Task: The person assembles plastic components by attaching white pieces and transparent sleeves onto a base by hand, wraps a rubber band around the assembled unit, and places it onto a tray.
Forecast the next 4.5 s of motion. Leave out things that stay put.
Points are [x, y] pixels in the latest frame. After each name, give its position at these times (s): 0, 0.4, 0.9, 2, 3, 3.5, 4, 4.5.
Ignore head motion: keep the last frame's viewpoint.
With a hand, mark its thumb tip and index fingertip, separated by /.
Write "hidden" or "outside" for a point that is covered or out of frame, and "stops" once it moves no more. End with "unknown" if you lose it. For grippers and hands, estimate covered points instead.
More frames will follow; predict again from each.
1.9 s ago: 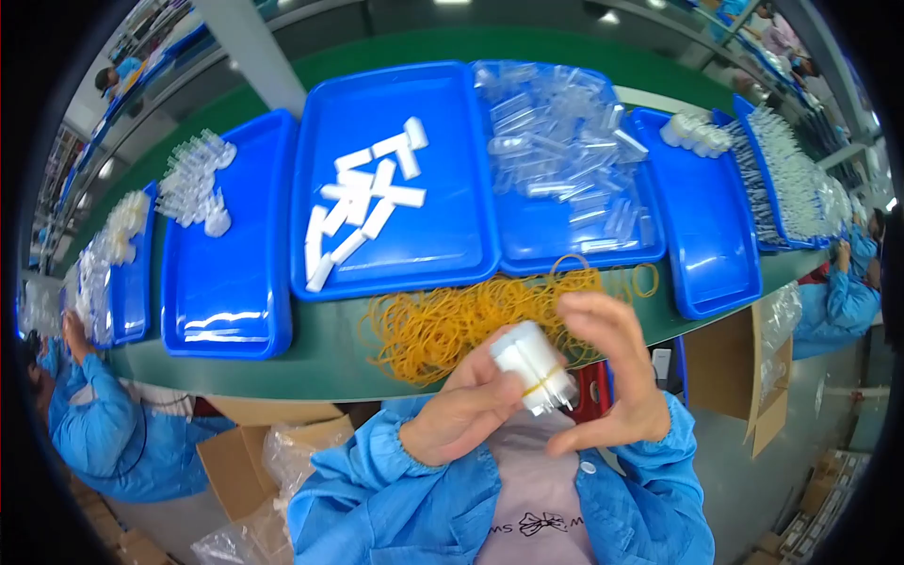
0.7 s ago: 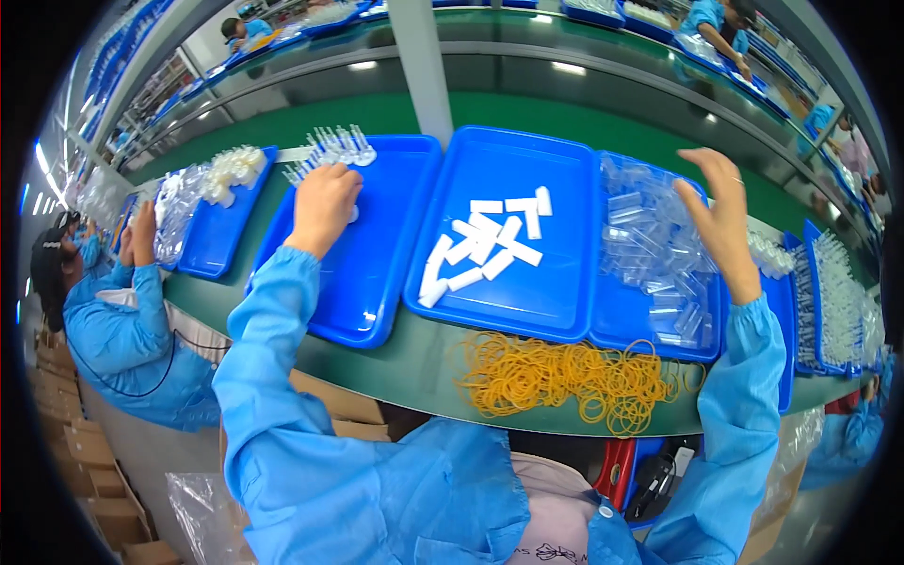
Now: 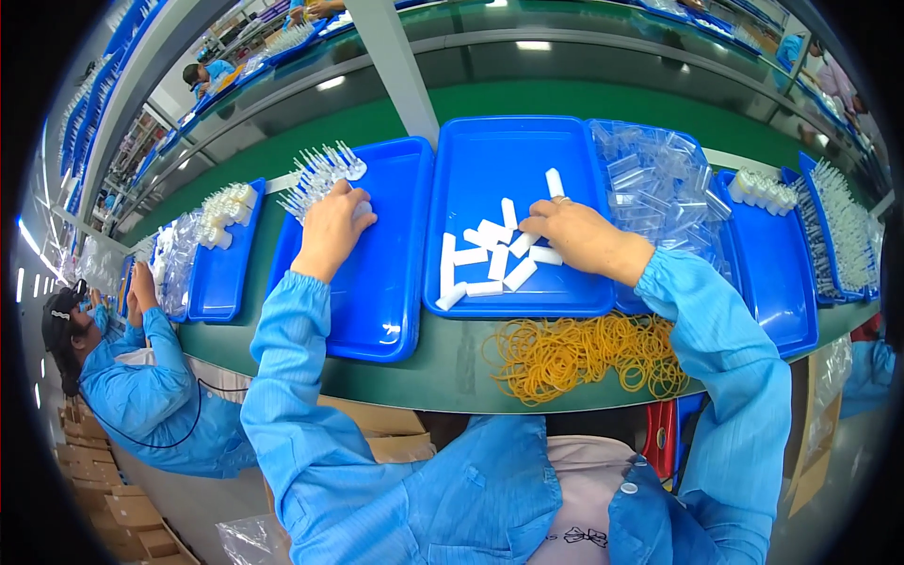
round plastic base with prongs: [362, 210] [407, 284] [554, 402] [559, 395] [552, 362] [559, 377] [564, 384] [563, 385]
white plastic piece: [553, 212] [571, 230] [611, 307] [566, 370] [560, 340] [569, 354] [576, 371] [576, 368]
white plastic piece: [541, 205] [541, 205] [541, 205] [541, 205] [578, 275] [599, 298] [605, 316] [595, 324]
left hand: [371, 216]/[365, 204] [406, 295]/[401, 278] [536, 406]/[538, 389] [547, 402]/[546, 385] [537, 369]/[548, 354] [541, 383]/[554, 374] [546, 399]/[561, 383] [543, 396]/[556, 387]
right hand: [555, 242]/[524, 229] [584, 236]/[567, 216] [629, 294]/[612, 282] [601, 310]/[589, 280] [579, 252]/[571, 259] [607, 298]/[591, 303] [597, 286]/[589, 316] [604, 313]/[591, 312]

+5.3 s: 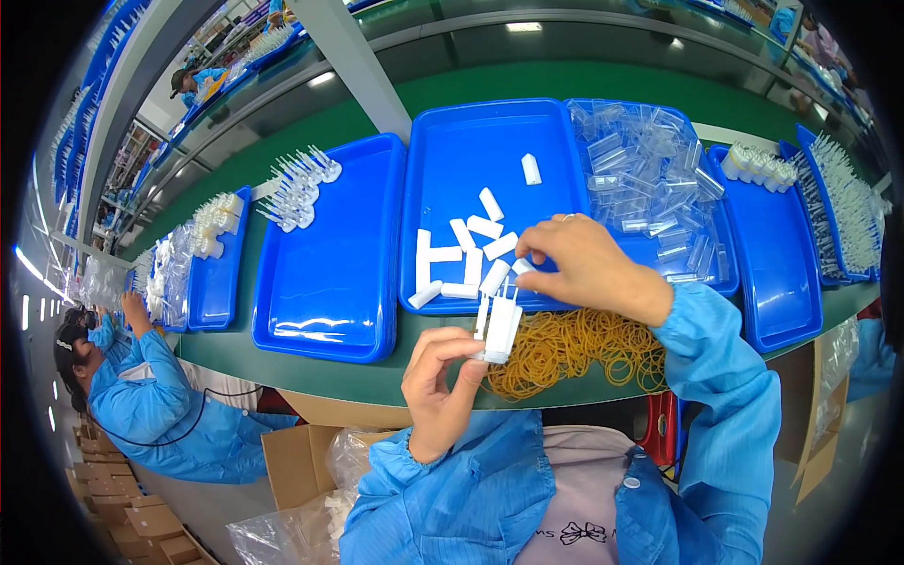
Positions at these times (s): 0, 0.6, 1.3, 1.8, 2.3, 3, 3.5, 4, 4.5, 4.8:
round plastic base with prongs: [492, 355] [497, 368] [513, 380] [515, 390] [493, 362] [500, 370] [504, 369] [514, 378] [490, 359] [493, 365]
white plastic piece: [507, 329] [516, 342] [534, 356] hidden hidden hidden hidden hidden hidden hidden
white plastic piece: [497, 325] [505, 336] [519, 349] hidden hidden hidden hidden hidden hidden hidden
white plastic piece: [525, 270] [535, 273] [537, 307] [526, 360] hidden hidden hidden hidden hidden hidden
white plastic piece: [531, 168] [531, 168] [531, 168] [531, 168] [526, 168] [524, 255] [526, 288] [523, 354] hidden hidden
left hand: [485, 361]/[480, 344] [492, 371]/[492, 357] [505, 392]/[518, 375] [510, 389]/[506, 372] [486, 363]/[476, 346] [490, 371]/[492, 357] [495, 373]/[506, 359] [504, 371]/[496, 350] [479, 361]/[481, 348] [484, 372]/[491, 357]
right hand: [527, 282]/[529, 257] [528, 241]/[524, 268] [536, 277]/[530, 291] [522, 341]/[521, 341] [515, 184]/[515, 165] [522, 247]/[515, 230] [531, 262]/[524, 266] [529, 334]/[527, 328] [512, 247]/[505, 234] [532, 240]/[525, 242]

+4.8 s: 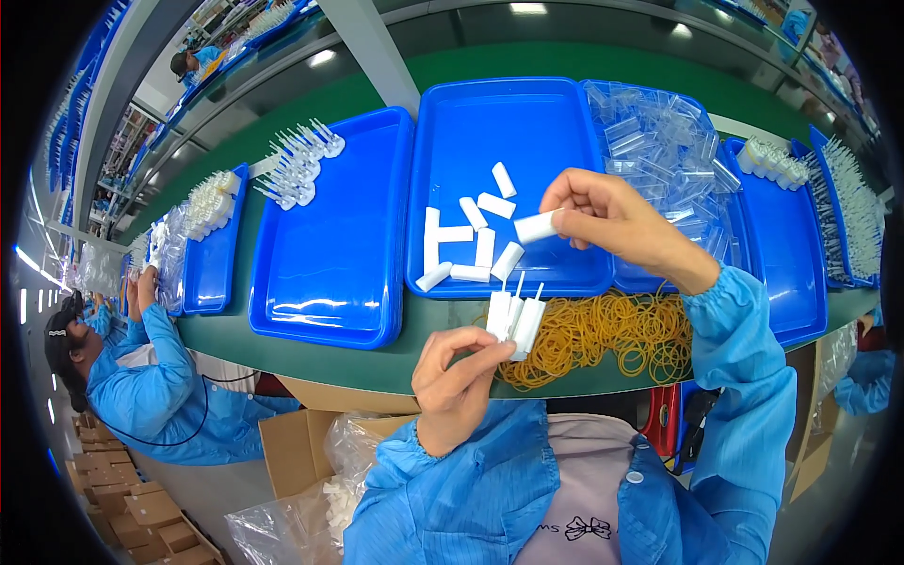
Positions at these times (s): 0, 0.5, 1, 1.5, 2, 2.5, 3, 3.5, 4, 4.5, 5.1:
round plastic base with prongs: [508, 352] [522, 358] [532, 365] [560, 384] [532, 353] [554, 352] [557, 362] [558, 373] [556, 366] [562, 370] [542, 346]
white plastic piece: [538, 226] [564, 273] [554, 342] hidden hidden hidden hidden hidden hidden hidden hidden
transparent plastic sleeve: hidden hidden hidden hidden hidden hidden [639, 314] [621, 319] [618, 336] [621, 334] [625, 316]
left hand: [497, 359]/[507, 344] [507, 372]/[530, 356] [525, 367]/[518, 344] [562, 408]/[517, 307] [559, 373]/[529, 299] [559, 352]/[540, 282] [567, 372]/[541, 326] [568, 386]/[550, 337] [564, 385]/[557, 341] [569, 386]/[567, 347] [550, 373]/[514, 308]
right hand: [554, 221]/[546, 222] [565, 256]/[560, 266] [553, 333]/[556, 334] [555, 353]/[559, 355] [634, 217]/[624, 186] [714, 202]/[712, 178] [637, 329]/[631, 298] [626, 335]/[613, 290] [628, 354]/[630, 321] [625, 360]/[621, 321] [639, 328]/[641, 296]

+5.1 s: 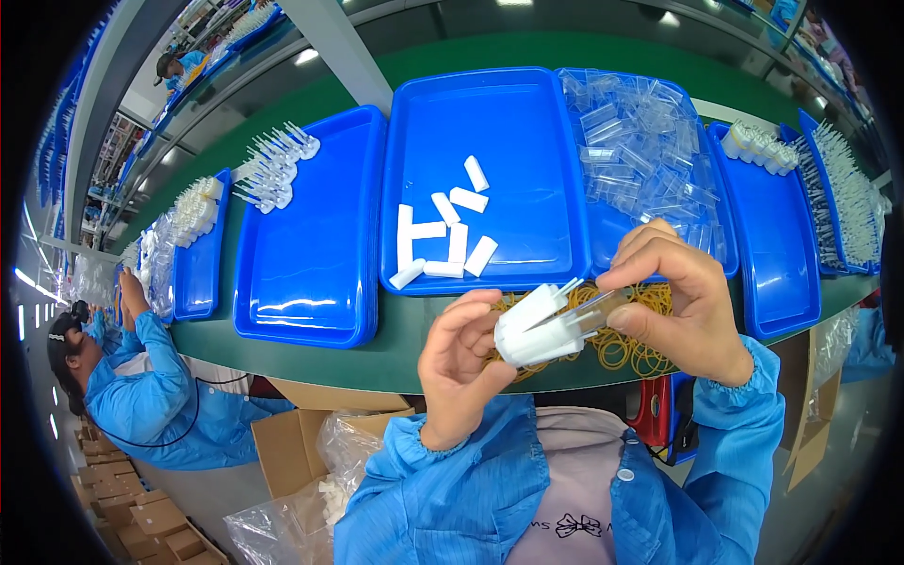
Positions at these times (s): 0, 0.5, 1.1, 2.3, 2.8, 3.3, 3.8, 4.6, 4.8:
round plastic base with prongs: [510, 343] [510, 331] [520, 350] [503, 325] [505, 325] [526, 325] [531, 337] [535, 345] [539, 349]
transparent plastic sleeve: [593, 312] [596, 303] [563, 338] [521, 320] [525, 319] hidden hidden hidden hidden
transparent plastic sleeve: hidden hidden hidden hidden hidden [626, 224] [609, 274] [612, 285] [617, 286]
left hand: [519, 370]/[481, 305] [518, 356]/[494, 307] [532, 371]/[508, 334] [500, 345]/[487, 277] [500, 343]/[492, 279] [532, 351]/[514, 293] [545, 354]/[520, 307] [544, 361]/[538, 321] [549, 362]/[546, 328]
right hand: [609, 324]/[608, 290] [609, 312]/[617, 281] [581, 351]/[584, 328] [615, 212]/[603, 190] [644, 172]/[639, 138] [640, 206]/[619, 176] [619, 263]/[606, 216] [619, 281]/[614, 238] [620, 278]/[614, 237]

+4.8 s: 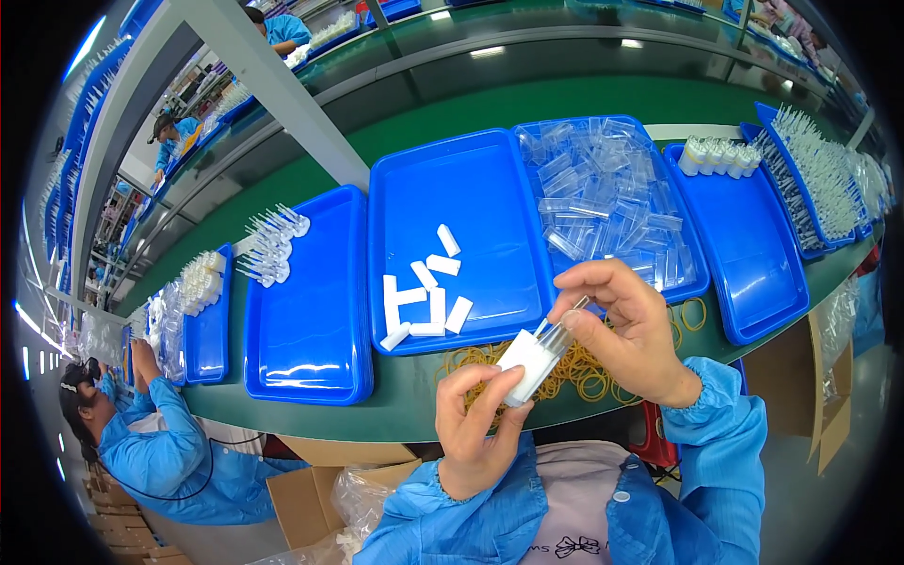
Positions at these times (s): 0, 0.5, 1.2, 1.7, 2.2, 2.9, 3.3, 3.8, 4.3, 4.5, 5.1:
round plastic base with prongs: [511, 390] [515, 381] [520, 375] [512, 379] [501, 364] [511, 387] [519, 391] [514, 380] [489, 377] [493, 381] [495, 387]
transparent plastic sleeve: [566, 326] [567, 324] [568, 318] [571, 320] [568, 323] [557, 379] [552, 384] [540, 375] [525, 368] [529, 372] hidden
left hand: [524, 401]/[513, 371] [528, 393]/[523, 364] [531, 389]/[524, 351] [527, 390]/[513, 354] [502, 379]/[488, 338] [523, 407]/[499, 365] [532, 411]/[510, 370] [526, 401]/[503, 359] [507, 397]/[478, 354] [508, 400]/[476, 350] [521, 401]/[477, 355]
right hand: [569, 319]/[558, 284] [566, 318]/[551, 285] [569, 301]/[561, 272] [581, 312]/[567, 290] [580, 317]/[577, 304] [576, 379]/[578, 363] [566, 385]/[568, 370] [556, 372]/[559, 361] [559, 243]/[554, 224] [559, 244]/[552, 213] [576, 302]/[577, 277]

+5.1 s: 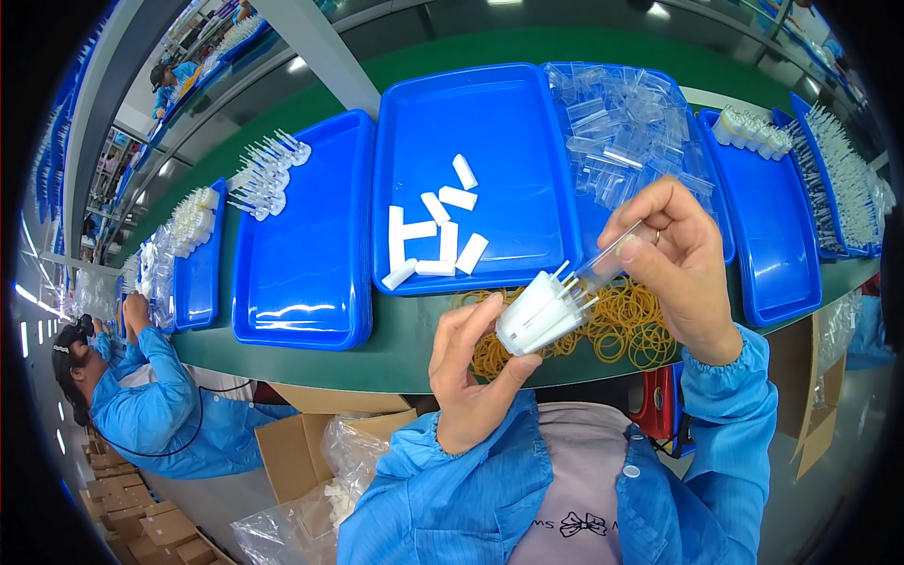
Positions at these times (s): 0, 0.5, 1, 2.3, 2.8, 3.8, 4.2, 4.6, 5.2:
round plastic base with prongs: [511, 338] [519, 347] [526, 368] [529, 362] [523, 349] [514, 336] [511, 328] [527, 343] [514, 327]
transparent plastic sleeve: [612, 258] [592, 282] [600, 300] [595, 292] [593, 289] [603, 290] [602, 308] [591, 328] [548, 320]
left hand: [538, 355]/[495, 300] [539, 364]/[512, 317] [543, 384]/[523, 342] [545, 379]/[534, 333] [540, 365]/[529, 322] [529, 357]/[495, 302] [522, 350]/[496, 306] [538, 365]/[518, 322] [525, 346]/[500, 308]
right hand: [621, 248]/[622, 220] [595, 281]/[602, 257] [596, 315]/[613, 270] [611, 286]/[602, 270] [593, 298]/[604, 267] [610, 288]/[613, 262] [616, 306]/[625, 288] [605, 339]/[615, 318] [599, 251]/[592, 229]

